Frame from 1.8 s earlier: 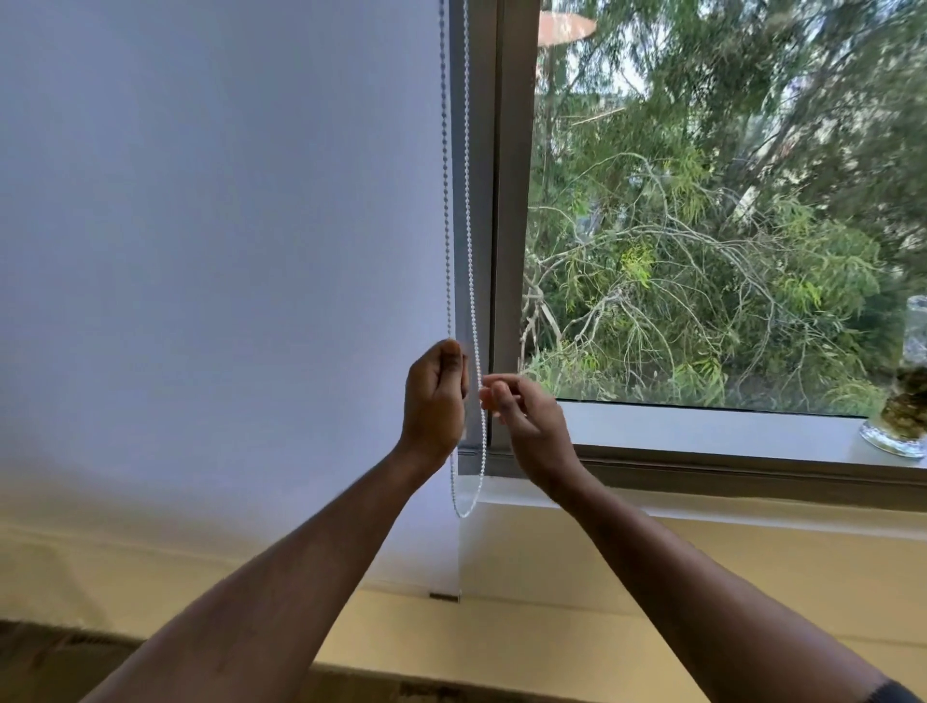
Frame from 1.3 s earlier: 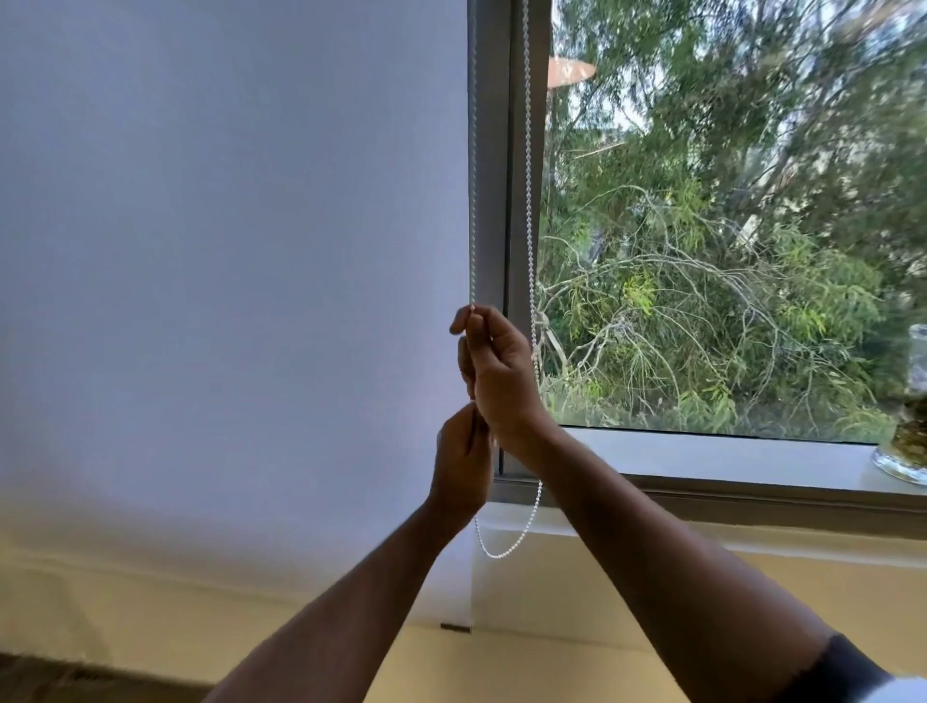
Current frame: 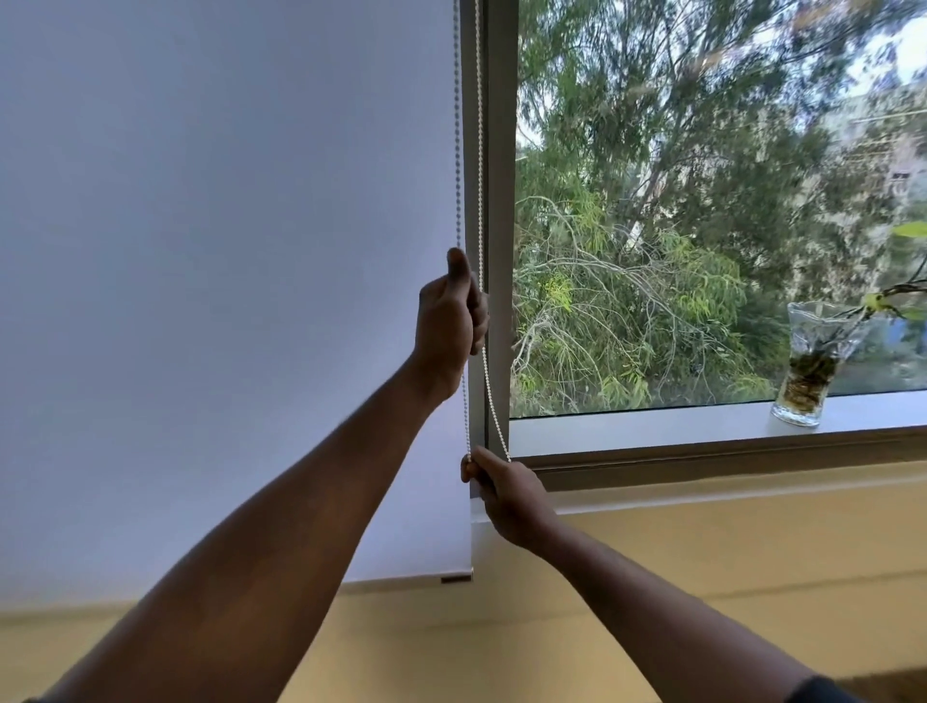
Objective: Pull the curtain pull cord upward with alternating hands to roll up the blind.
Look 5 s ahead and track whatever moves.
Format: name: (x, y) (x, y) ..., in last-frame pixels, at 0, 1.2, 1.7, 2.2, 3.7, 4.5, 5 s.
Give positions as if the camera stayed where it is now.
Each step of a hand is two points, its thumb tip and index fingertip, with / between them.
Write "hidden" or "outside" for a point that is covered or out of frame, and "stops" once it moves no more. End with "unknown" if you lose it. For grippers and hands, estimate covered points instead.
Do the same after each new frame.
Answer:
white beaded pull cord: (466, 341) (489, 336) (488, 302) (490, 299) (471, 315) (500, 325) (504, 324)
white roller blind: (229, 297) (211, 249) (219, 238) (206, 217) (172, 179) (200, 143) (196, 115)
left hand: (455, 251)/(469, 312) (485, 416)/(491, 461) (441, 247)/(478, 280) (474, 162)/(485, 226) (430, 239)/(474, 273) (487, 299)/(507, 355) (506, 375)/(516, 424)
right hand: (476, 470)/(469, 476) (486, 319)/(476, 328) (486, 329)/(477, 340) (478, 343)/(469, 356) (475, 364)/(461, 366) (500, 357)/(489, 360) (497, 219)/(487, 224)

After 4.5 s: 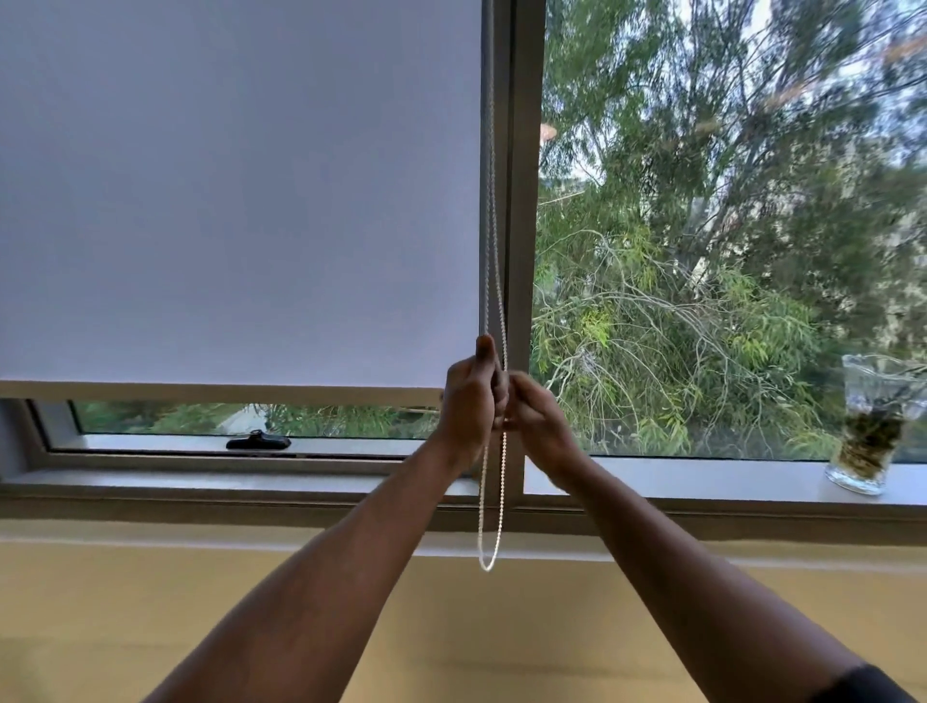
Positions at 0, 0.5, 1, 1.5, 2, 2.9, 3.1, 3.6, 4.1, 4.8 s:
white beaded pull cord: (494, 362) (500, 361) (479, 338) (487, 351) (491, 307) (485, 269) (469, 268) (473, 296) (494, 234) (474, 171)
white roller blind: (239, 199) (239, 176) (230, 146) (228, 108) (219, 66) outside outside outside outside outside
left hand: (485, 337)/(497, 391) (504, 410)/(509, 460) (447, 271)/(495, 304) (473, 221)/(476, 272) (486, 316)/(486, 365) (449, 290)/(494, 325) (440, 174)/(498, 214) (466, 152)/(465, 210) (500, 249)/(503, 306) (430, 135)/(480, 181)
right hand: (501, 392)/(488, 395) (498, 264)/(484, 269) (475, 365)/(465, 378) (485, 448)/(483, 463) (515, 442)/(481, 430) (482, 260)/(467, 274) (464, 293)/(453, 307) (482, 368)/(467, 383) (506, 102)/(465, 106) (477, 177)/(453, 190)

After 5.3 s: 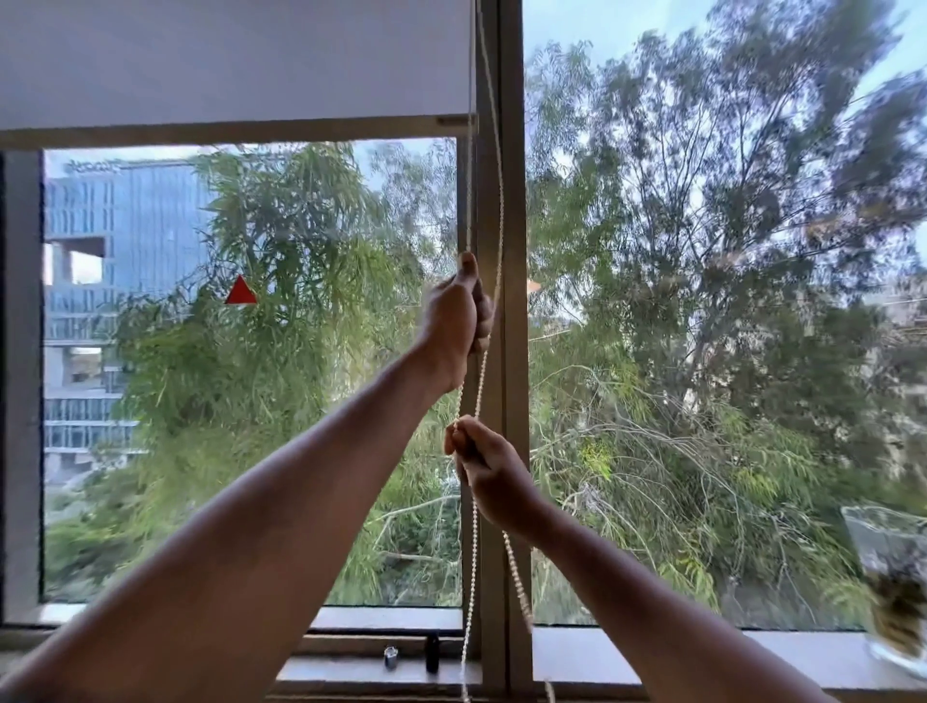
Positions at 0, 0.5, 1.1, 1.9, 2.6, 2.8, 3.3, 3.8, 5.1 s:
white beaded pull cord: (469, 384) (491, 323) (492, 341) (482, 335) (472, 278) (475, 278) (494, 264) (487, 239) (501, 227)
white roller blind: (236, 70) (217, 31) outside outside outside outside outside outside outside
left hand: (467, 257)/(469, 300) (494, 313)/(506, 363) (469, 364)/(496, 415) (472, 210)/(477, 257) (475, 299)/(471, 350) (476, 306)/(473, 357) (452, 190)/(498, 232) (485, 105)/(486, 134) (457, 248)/(504, 301)
right hand: (457, 439)/(448, 456) (502, 289)/(475, 281) (497, 246)/(477, 241) (475, 358)/(463, 376) (480, 147)/(447, 146) (477, 160)/(468, 145) (492, 232)/(468, 244) (488, 268)/(478, 286) (502, 182)/(492, 183)

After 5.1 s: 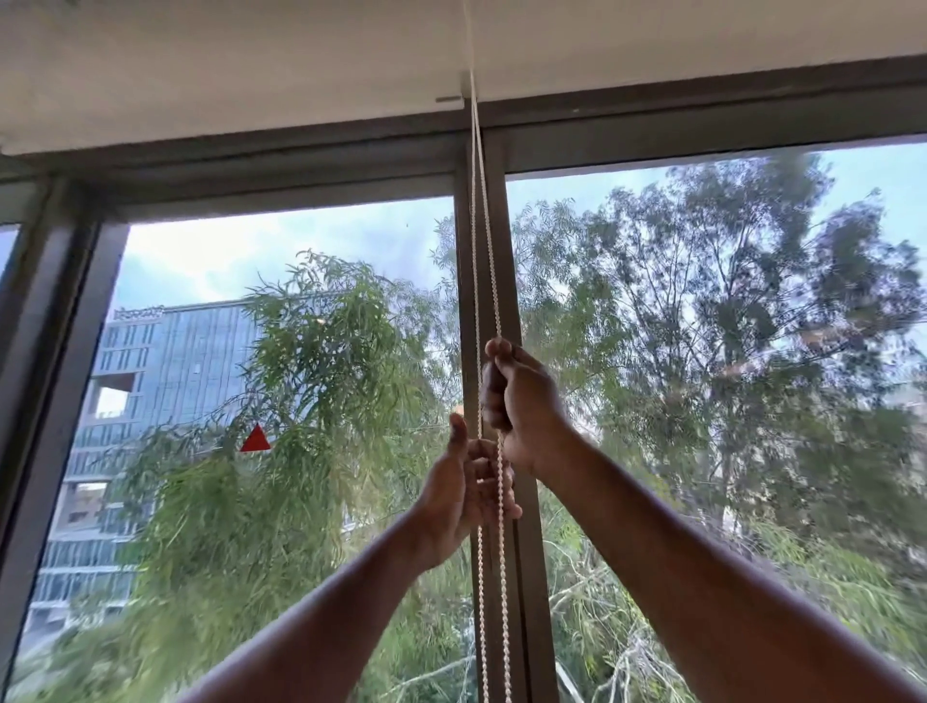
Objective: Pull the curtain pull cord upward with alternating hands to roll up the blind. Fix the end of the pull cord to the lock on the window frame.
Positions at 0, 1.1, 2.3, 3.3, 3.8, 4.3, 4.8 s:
white beaded pull cord: (498, 391) (482, 632) outside outside outside outside outside
left hand: (459, 413)/(506, 460) (478, 692)/outside outside outside outside outside outside
right hand: (496, 352)/(488, 357) (472, 580)/(452, 580) outside outside outside outside outside

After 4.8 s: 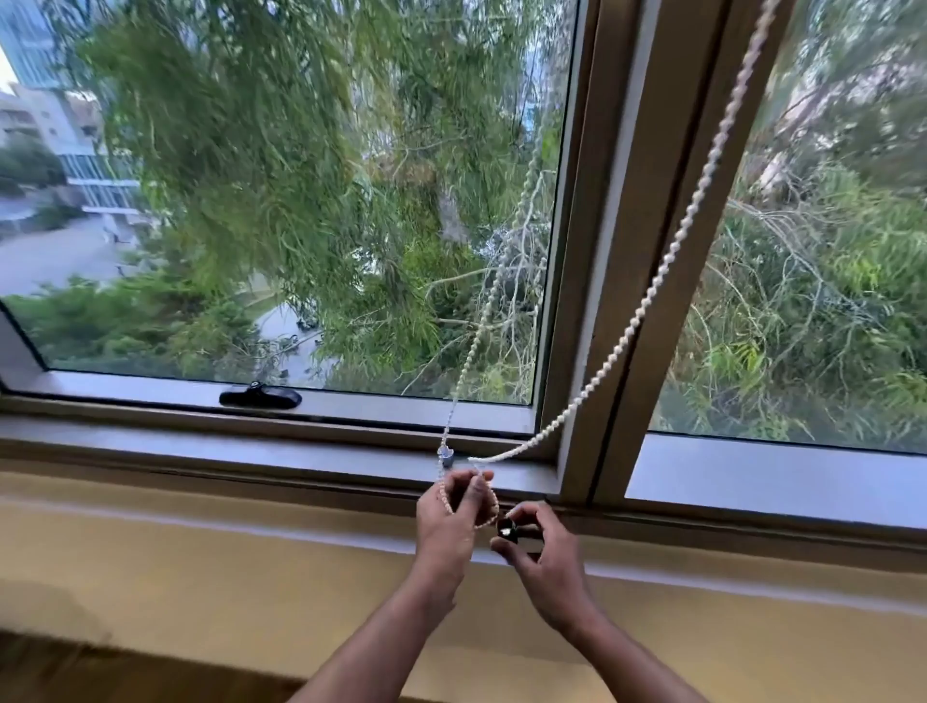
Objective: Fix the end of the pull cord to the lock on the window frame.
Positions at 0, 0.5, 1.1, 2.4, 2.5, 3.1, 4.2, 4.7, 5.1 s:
white beaded pull cord: (579, 399) (567, 407) (618, 426) (509, 411) (497, 408) (534, 414) (623, 439) (635, 441) (657, 446)
black plastic cord lock: (508, 530) (507, 548) (501, 574) (423, 545) (424, 545) (444, 538) (460, 526) stops
small silver metal cap: (445, 455) (445, 455) (445, 455) (456, 461) (461, 465) (452, 478) (460, 507) (468, 514) (481, 519)
left hand: (480, 480)/(490, 479) (503, 521)/(501, 495) (498, 542)/(531, 551) (422, 511)/(435, 523) (422, 507)/(429, 529) (438, 487)/(459, 531) (480, 526)/(480, 508) (480, 531)/(484, 508) (478, 529)/(478, 531)
right hand: (490, 543)/(507, 524) (486, 554)/(504, 530) (495, 562)/(506, 549) (457, 471)/(440, 451) (459, 470)/(448, 454) (457, 487)/(448, 463) (468, 517)/(451, 489) (483, 511)/(456, 500) (483, 531)/(472, 509)

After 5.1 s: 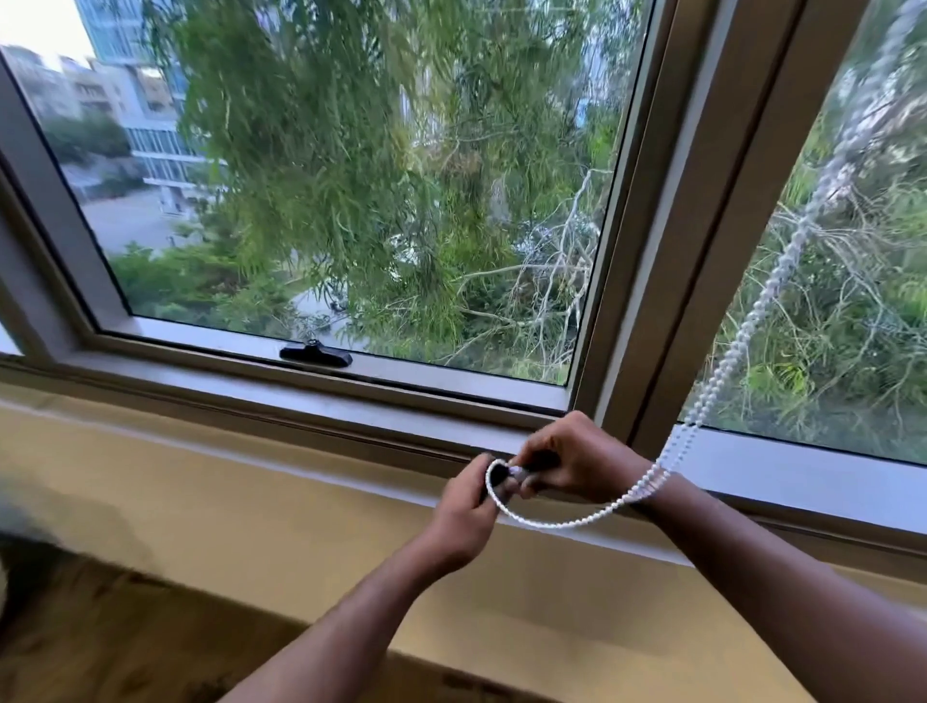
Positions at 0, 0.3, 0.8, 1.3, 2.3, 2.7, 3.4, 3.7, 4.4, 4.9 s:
white beaded pull cord: (691, 420) (630, 409) (693, 414) (681, 416) (648, 410) (651, 407) (663, 411) (664, 406) (643, 408) (668, 411)
black plastic cord lock: (497, 475) (496, 433) (504, 454) (501, 456) (495, 462) (496, 460) (500, 459) (496, 457) (490, 452) (496, 460)
small silver metal cap: (517, 473) (524, 423) (535, 429) (534, 455) (540, 406) (517, 421) (508, 437) (515, 422) (524, 425) (501, 432)
left hand: (514, 481)/(514, 483) (517, 440)/(514, 448) (534, 443)/(518, 464) (518, 435)/(524, 460) (492, 438)/(519, 428) (497, 438)/(520, 435) (495, 438)/(515, 451) (491, 429)/(512, 448) (488, 419)/(513, 428) (492, 438)/(508, 455)
right hand: (518, 483)/(510, 463) (527, 440)/(524, 417) (525, 451)/(543, 422) (524, 470)/(545, 442) (537, 428)/(546, 397) (514, 437)/(517, 403) (512, 455)/(508, 420) (517, 446)/(523, 410) (521, 450)/(532, 414) (512, 438)/(499, 410)

